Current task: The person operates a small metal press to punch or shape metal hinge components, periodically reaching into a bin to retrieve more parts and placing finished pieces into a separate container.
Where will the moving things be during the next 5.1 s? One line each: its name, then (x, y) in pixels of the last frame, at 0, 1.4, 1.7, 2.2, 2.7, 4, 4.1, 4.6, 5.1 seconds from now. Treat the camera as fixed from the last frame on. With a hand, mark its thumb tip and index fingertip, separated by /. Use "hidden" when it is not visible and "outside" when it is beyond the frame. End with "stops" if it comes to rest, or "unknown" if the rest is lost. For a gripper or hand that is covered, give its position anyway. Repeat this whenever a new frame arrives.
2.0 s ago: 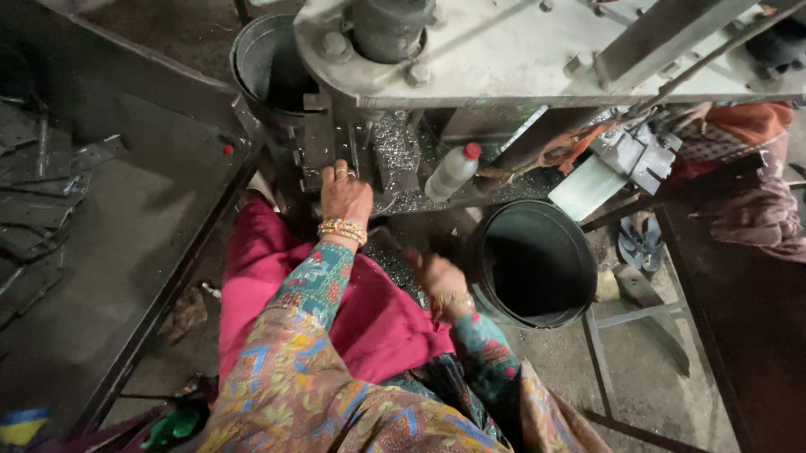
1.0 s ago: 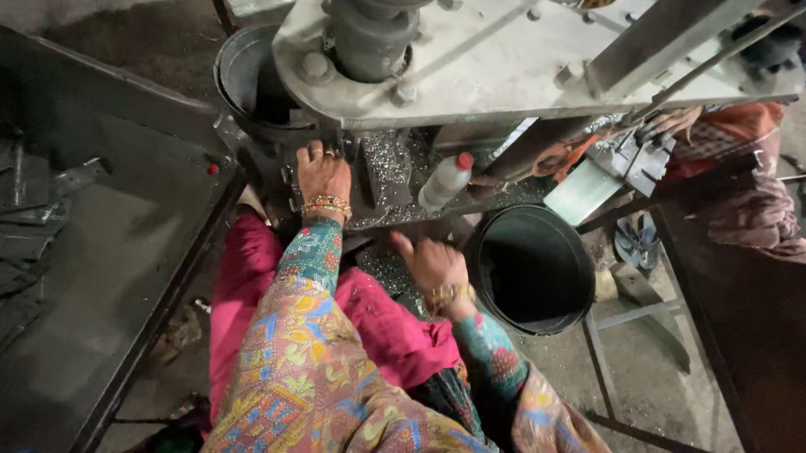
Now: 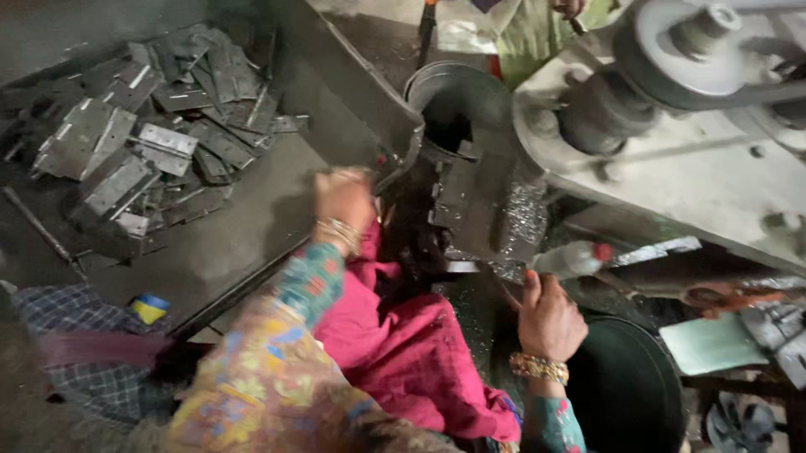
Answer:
steel hinge: hidden hidden hidden hidden (212, 245) (481, 219) (481, 213) (479, 198) (481, 191)
left hand: (365, 191)/(364, 181) (115, 165)/(57, 134) (208, 181)/(155, 147) (250, 225)/(229, 188) (228, 278)/(219, 257) (479, 253)/(488, 229) (475, 243)/(480, 224) (480, 225)/(479, 209) (479, 222)/(479, 205)
right hand: (532, 273)/(540, 287) (537, 284)/(544, 291) (528, 281)/(539, 298) (524, 288)/(537, 290) (526, 289)/(537, 300) (498, 309)/(515, 315) (497, 302)/(512, 318) (505, 291)/(519, 322) (501, 299)/(511, 326)

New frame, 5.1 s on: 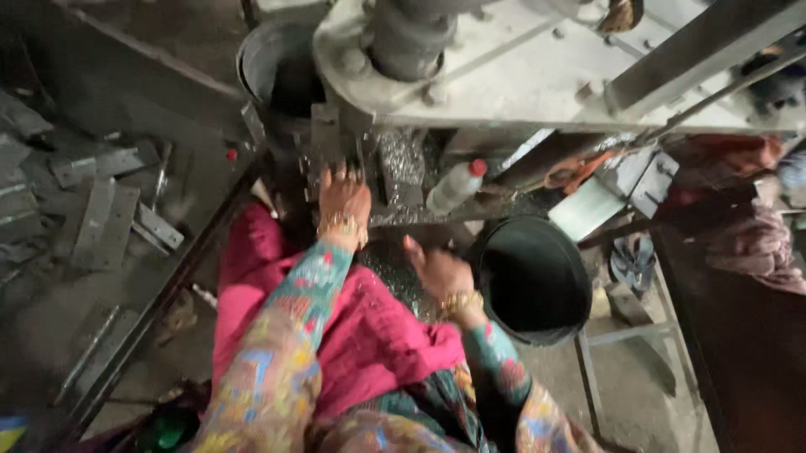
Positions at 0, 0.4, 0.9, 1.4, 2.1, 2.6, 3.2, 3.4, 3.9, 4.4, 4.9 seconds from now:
metal press lever: (407, 239) (399, 253) (399, 262) (414, 240) (413, 235) (414, 236) (411, 248) (412, 235) (408, 237) (408, 238) (407, 262)
steel hinge: (354, 154) (349, 141) (347, 132) (366, 200) (374, 193) (359, 195) (359, 173) (363, 160) (353, 149) (345, 141) hidden
steel hinge: (105, 224) (105, 224) (105, 224) (105, 224) (105, 224) (105, 224) (105, 224) (105, 224) (105, 224) (105, 224) (190, 214)
left hand: (363, 184)/(359, 168) (358, 175)/(357, 170) (355, 150)/(352, 133) (367, 225)/(373, 209) (371, 212)/(366, 206) (362, 224)/(364, 201) (365, 192)/(362, 173) (371, 190)/(361, 183) (361, 175)/(355, 154) (354, 161)/(348, 144) (363, 167)/(360, 154)
right hand: (410, 251)/(430, 272) (407, 262)/(425, 281) (404, 270)/(420, 284) (425, 220)/(440, 212) (429, 215)/(440, 220) (428, 222)/(438, 233) (413, 255)/(430, 270) (416, 243)/(432, 260) (408, 248)/(431, 265) (415, 247)/(433, 268) (417, 275)/(431, 289)

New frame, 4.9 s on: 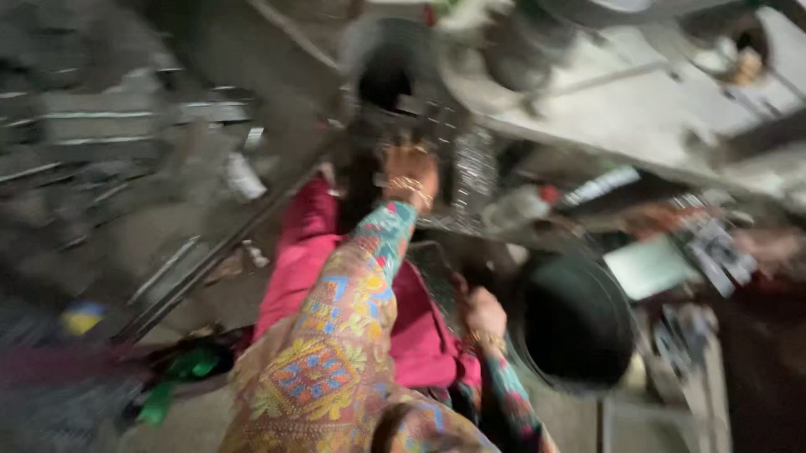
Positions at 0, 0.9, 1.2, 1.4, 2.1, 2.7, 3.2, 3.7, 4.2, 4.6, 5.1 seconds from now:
metal press lever: (450, 267) (462, 250) (473, 250) (458, 249) (446, 274) (448, 267) (444, 267) (446, 263) (454, 249) (449, 269) (451, 274)
steel hinge: (291, 175) (393, 189) (441, 185) (427, 180) (428, 171) (433, 161) (432, 156) (432, 146) (431, 140) (435, 139) (439, 129)
left hand: (432, 165)/(431, 153) (389, 196)/(386, 194) (429, 221)/(436, 199) (420, 211)/(418, 204) (416, 198)/(416, 184) (425, 188)/(422, 183) (423, 187)/(419, 182) (424, 172)/(428, 151) (424, 169)/(421, 161) (428, 166)/(427, 155) (426, 147)/(425, 140)
right hand: (457, 281)/(466, 298) (459, 269)/(479, 271) (457, 273)/(475, 276) (451, 270)/(471, 283) (448, 288)/(462, 295) (449, 284)/(467, 291) (444, 297)/(459, 301) (450, 272)/(468, 282) (445, 273)/(463, 281) (444, 290)/(454, 299) (441, 289)/(453, 299)

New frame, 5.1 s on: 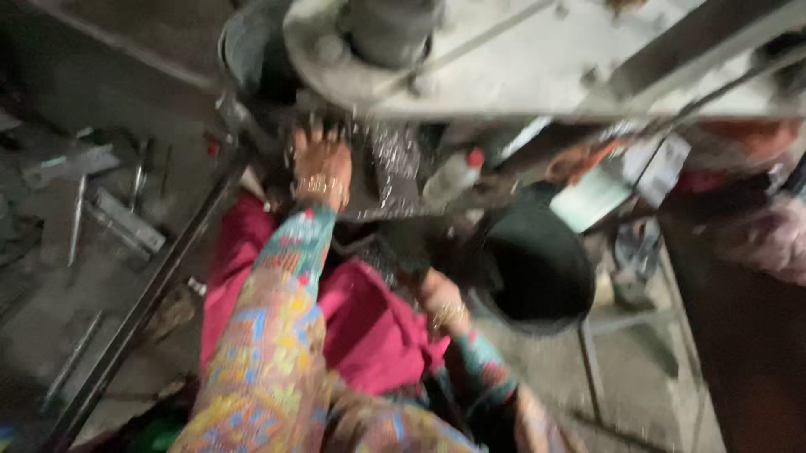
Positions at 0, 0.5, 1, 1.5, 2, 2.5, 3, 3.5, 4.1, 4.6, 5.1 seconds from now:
metal press lever: (401, 264) (394, 241) (395, 241) (399, 263) (399, 255) (398, 232) (401, 236) (397, 239) (410, 253) (402, 240) (405, 243)
steel hinge: (331, 128) (356, 208) (342, 183) (343, 167) (340, 150) (338, 156) (339, 148) (324, 134) hidden hidden hidden
steel hinge: (63, 219) (63, 219) (63, 219) (63, 219) (63, 219) (63, 219) (63, 219) (63, 219) (63, 219) (46, 259) (15, 325)
left hand: (333, 146)/(331, 138) (348, 241)/(347, 220) (349, 203)/(344, 197) (355, 193)/(350, 192) (353, 188)/(345, 189) (351, 204)/(345, 206) (351, 180)/(346, 180) (335, 158)/(330, 162) (165, 220)/(148, 212) (87, 259)/(80, 260) (87, 301)/(50, 296)
right hand: (395, 283)/(410, 287) (402, 218)/(422, 216) (401, 222)/(417, 223) (400, 279)/(421, 281) (399, 263)/(421, 265) (400, 255)/(421, 253) (403, 256)/(421, 254) (402, 267)/(418, 265) (418, 232)/(432, 222) (408, 218)/(426, 213) (410, 230)/(428, 226)

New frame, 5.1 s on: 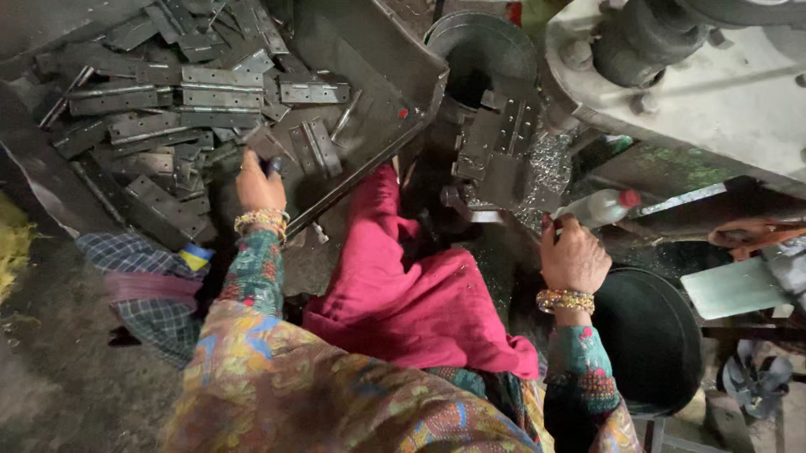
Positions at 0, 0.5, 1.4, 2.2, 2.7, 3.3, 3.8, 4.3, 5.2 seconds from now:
metal press lever: (529, 235) (526, 241) (554, 246) (499, 259) (516, 225) (511, 231) (515, 227) (513, 235) (515, 234)
steel hinge: (267, 146) (282, 151) (516, 207) (506, 139) (514, 127) (515, 127) (520, 116) (518, 111) hidden
left hand: (275, 166)/(257, 151) (291, 169)/(261, 150) (461, 209)/(467, 204) (480, 178)/(481, 172) (489, 165)/(486, 160) (486, 177)/(477, 174) (499, 156)/(492, 154) (489, 138)/(484, 136) (511, 180)/(524, 167)
right hand: (544, 223)/(561, 229) (537, 223)/(556, 218) (510, 241)/(528, 212) (497, 278)/(513, 279) (514, 240)/(535, 253) (508, 260)/(522, 266) (516, 238)/(529, 250) (509, 249)/(521, 261) (537, 216)/(552, 224)

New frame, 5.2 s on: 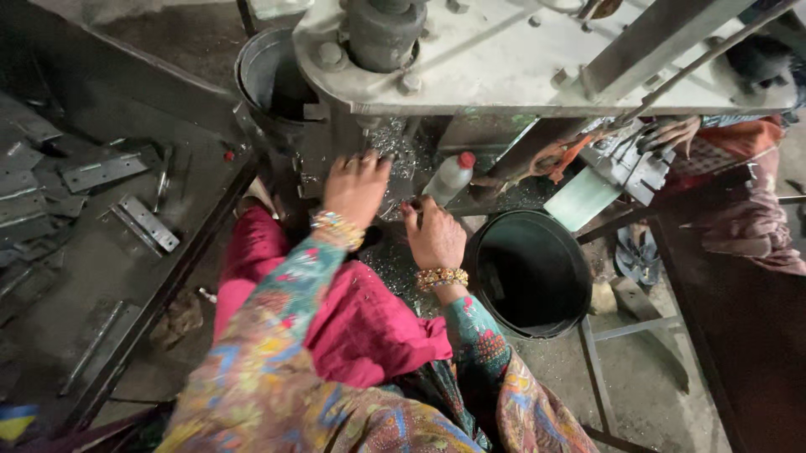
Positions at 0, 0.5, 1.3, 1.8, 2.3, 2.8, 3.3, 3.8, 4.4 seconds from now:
metal press lever: (395, 229) (396, 224) (403, 228) (403, 232) (407, 239) (404, 246) (396, 231) (414, 223) (407, 229)
shiny steel hinge: (146, 225) (146, 225) (146, 225) (146, 225) (146, 225) (146, 225) (135, 220) (337, 254) (353, 184)
left hand: (374, 181)/(380, 166) (350, 212)/(350, 201) (360, 175)/(352, 181) (357, 174)/(353, 177) (351, 156)/(348, 154) (251, 201)/(233, 188) (139, 231)/(134, 233) (310, 251)/(309, 225) (373, 217)/(374, 193)
right hand: (406, 206)/(422, 207) (405, 204)/(423, 214) (407, 234)/(425, 254) (406, 240)/(430, 262) (410, 248)/(429, 270) (422, 224)/(430, 219) (400, 228)/(405, 220) (354, 273)/(350, 247) (417, 237)/(424, 226)

